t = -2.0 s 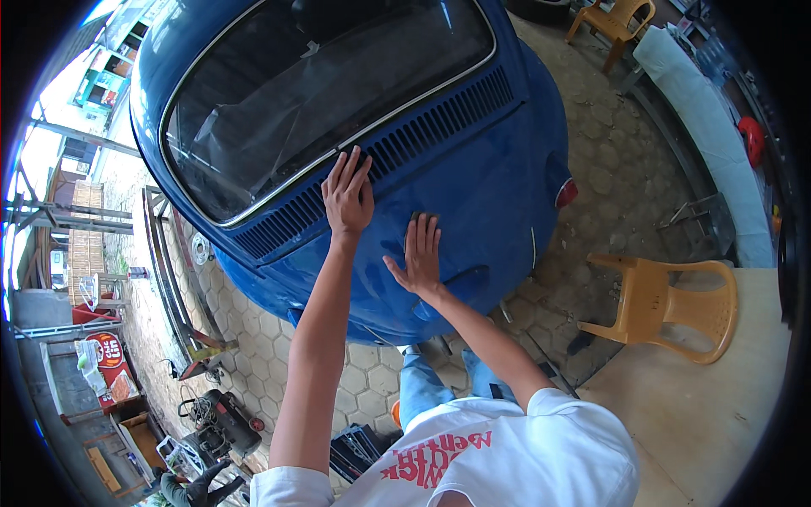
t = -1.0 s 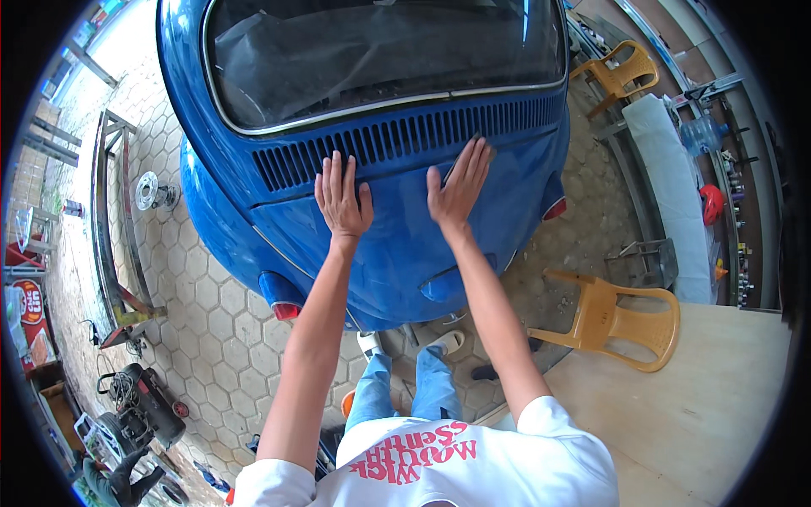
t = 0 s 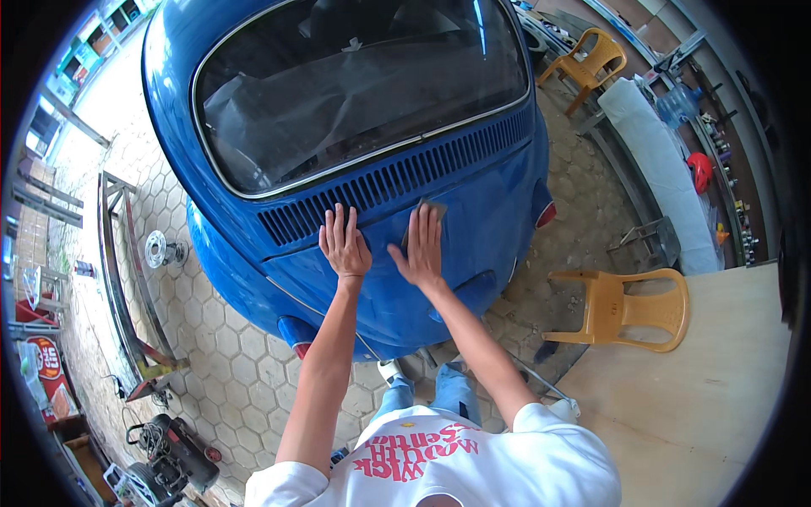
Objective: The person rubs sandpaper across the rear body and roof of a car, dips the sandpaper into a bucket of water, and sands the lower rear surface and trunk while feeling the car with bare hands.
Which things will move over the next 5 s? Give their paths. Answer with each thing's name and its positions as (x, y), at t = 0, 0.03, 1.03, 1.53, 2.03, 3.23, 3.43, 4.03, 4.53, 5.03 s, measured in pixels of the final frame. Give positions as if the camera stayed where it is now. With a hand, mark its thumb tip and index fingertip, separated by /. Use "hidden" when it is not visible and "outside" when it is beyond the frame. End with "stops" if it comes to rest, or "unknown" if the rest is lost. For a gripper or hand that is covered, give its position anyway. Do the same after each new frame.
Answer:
olive-brown sandpaper sheet: (424, 221) (426, 210) (421, 181) (416, 172) (428, 131) (433, 138) (445, 183) (448, 185) (455, 183) (453, 151)
right hand: (389, 253)/(417, 217) (390, 237)/(422, 202) (381, 220)/(411, 173) (375, 204)/(408, 157) (384, 160)/(423, 120) (401, 177)/(426, 127) (418, 221)/(435, 171) (422, 217)/(438, 171) (430, 206)/(447, 162) (427, 174)/(450, 133)

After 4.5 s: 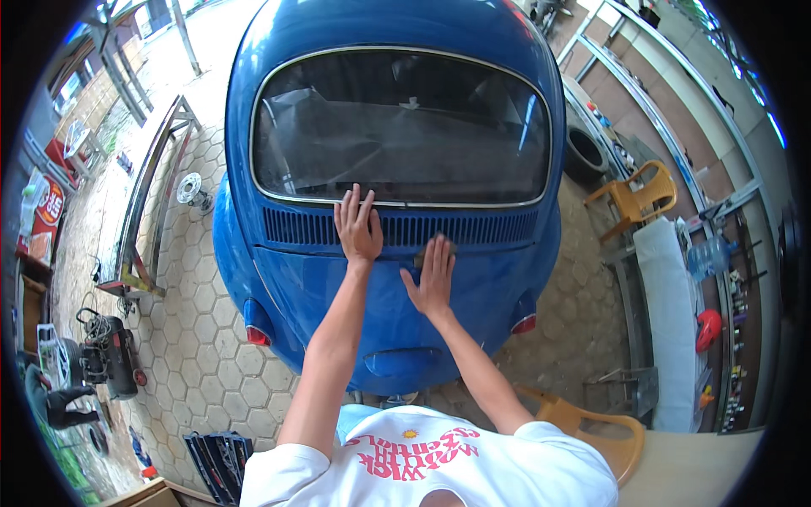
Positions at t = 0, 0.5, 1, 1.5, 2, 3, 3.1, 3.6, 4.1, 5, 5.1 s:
olive-brown sandpaper sheet: (433, 256) (442, 227) (452, 208) (452, 219) (460, 220) (446, 260) (446, 260) (450, 264) (388, 334) (312, 413) (308, 426)
left hand: (371, 210)/(370, 191) (380, 210)/(378, 190) (380, 210)/(380, 190) (381, 208)/(380, 189) (383, 209)/(382, 189) (371, 211)/(371, 192) (370, 213)/(369, 193) (365, 215)/(363, 195) (371, 214)/(370, 192) (310, 438)/(308, 435) (313, 448)/(312, 446)
right hand: (403, 267)/(435, 236) (411, 238)/(446, 211) (420, 222)/(458, 194) (424, 235)/(457, 204) (436, 230)/(467, 203) (422, 266)/(458, 241) unknown

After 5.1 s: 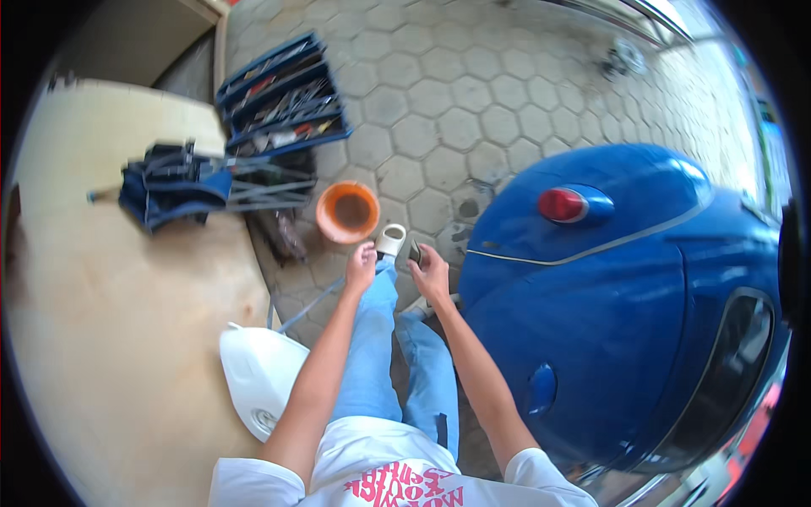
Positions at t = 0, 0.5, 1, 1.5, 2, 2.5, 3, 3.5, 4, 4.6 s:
olive-brown sandpaper sheet: (416, 253) (358, 217) (354, 206) (348, 207) (357, 221) (453, 234) (604, 330) (576, 297) (584, 281) (591, 264)
left hand: (370, 251)/(368, 243) (343, 228)/(340, 225) (341, 213)/(334, 204) (345, 213)/(340, 210) (355, 213)/(348, 216) (445, 228)/(445, 212) (577, 317)/(586, 299) (588, 329)/(601, 291) (597, 284)/(601, 246) (616, 292)/(616, 247)
right hand: (408, 260)/(418, 246) (354, 227)/(358, 218) (353, 211)/(353, 202) (355, 211)/(358, 203) (363, 226)/(368, 219) (451, 239)/(459, 228) (622, 335)/(632, 332) (637, 365)/(651, 356) stops

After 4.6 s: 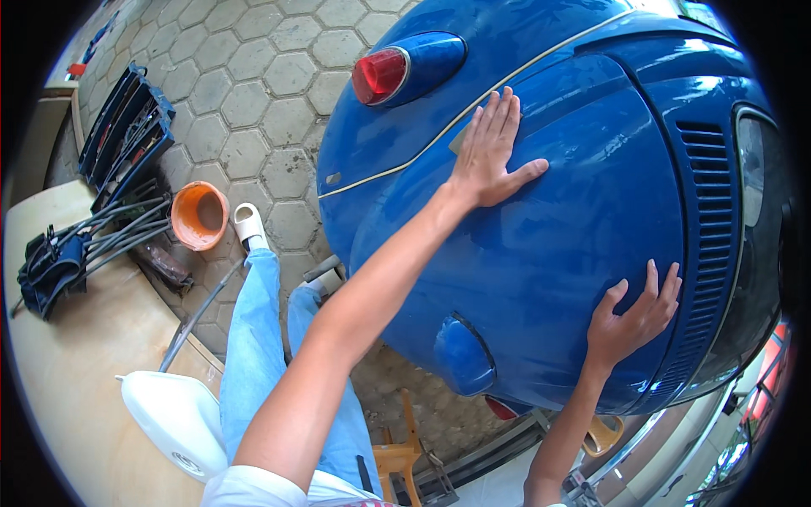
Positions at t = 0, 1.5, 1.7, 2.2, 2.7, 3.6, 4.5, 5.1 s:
olive-brown sandpaper sheet: (474, 137) (515, 169) (513, 168) (527, 179) (523, 160) (536, 198) (607, 165) (623, 202)
left hand: (536, 166)/(506, 99) (513, 227)/(527, 182) (519, 234)/(527, 188) (501, 243)/(514, 217) (565, 203)/(582, 158) (535, 261)/(546, 209) (614, 179)/(619, 128) (647, 225)/(655, 171)
right hand: (626, 281)/(649, 258) (594, 288)/(619, 266) (596, 287)/(621, 265) (593, 281)/(621, 259) (590, 278)/(616, 254) (587, 285)/(612, 263) (610, 342)/(635, 321) (611, 330)/(637, 309)

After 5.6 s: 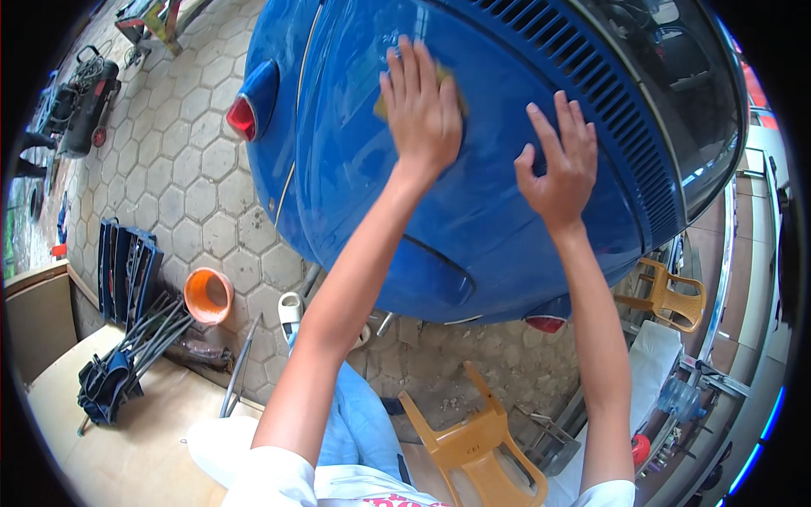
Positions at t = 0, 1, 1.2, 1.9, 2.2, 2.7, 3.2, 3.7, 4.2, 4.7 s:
olive-brown sandpaper sheet: (419, 96) (354, 159) (315, 157) (323, 169) (336, 186) (323, 218) (331, 194) (323, 235) (328, 178) (348, 145)
left hand: (446, 84)/(417, 45) (360, 163)/(330, 164) (316, 159)/(298, 155) (337, 186)/(313, 173) (344, 199)/(323, 184) (324, 226)/(312, 212) (352, 208)/(328, 184) (376, 234)/(357, 192) (340, 189)/(325, 161) (372, 157)/(351, 123)
right hand: (535, 148)/(530, 107) (539, 134)/(541, 97) (518, 133)/(535, 94) (537, 135)/(555, 96) (553, 139)/(570, 105) (554, 137)/(574, 101) (540, 139)/(558, 103) (534, 138)/(552, 102) (532, 134)/(549, 100) (525, 137)/(541, 101)

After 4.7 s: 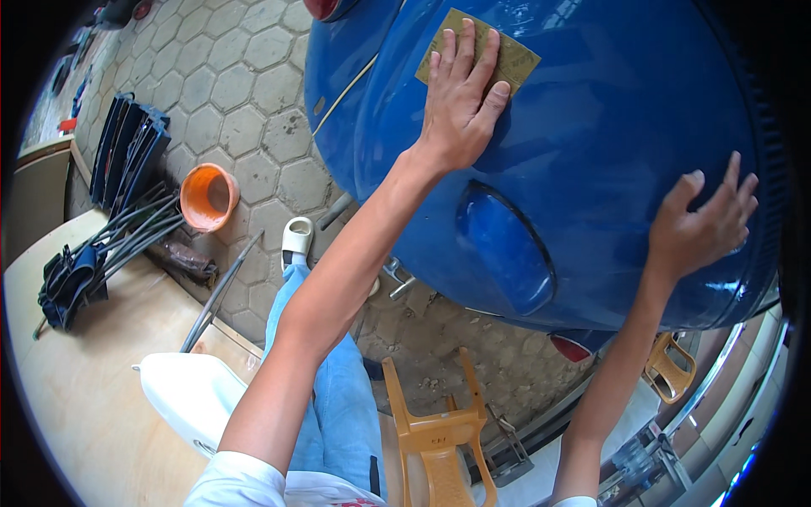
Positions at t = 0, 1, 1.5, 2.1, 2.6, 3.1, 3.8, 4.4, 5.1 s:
olive-brown sandpaper sheet: (478, 58) (485, 71) (513, 196) (499, 241) (513, 253) (456, 190) (497, 230) (515, 261) (488, 194)
left hand: (507, 88)/(492, 35) (490, 92)/(490, 84) (484, 220)/(510, 213) (464, 261)/(491, 258) (474, 272)/(506, 262) (419, 217)/(452, 175) (449, 261)/(490, 242) (468, 287)/(513, 273) (461, 267)/(476, 191)
right hand: (697, 171)/(730, 151) (679, 166)/(712, 146) (522, 271)/(536, 244) (478, 283)/(495, 262) (482, 278)/(510, 263) (442, 225)/(465, 189) (482, 279)/(501, 249) (480, 293)/(511, 272) (453, 237)/(487, 200)

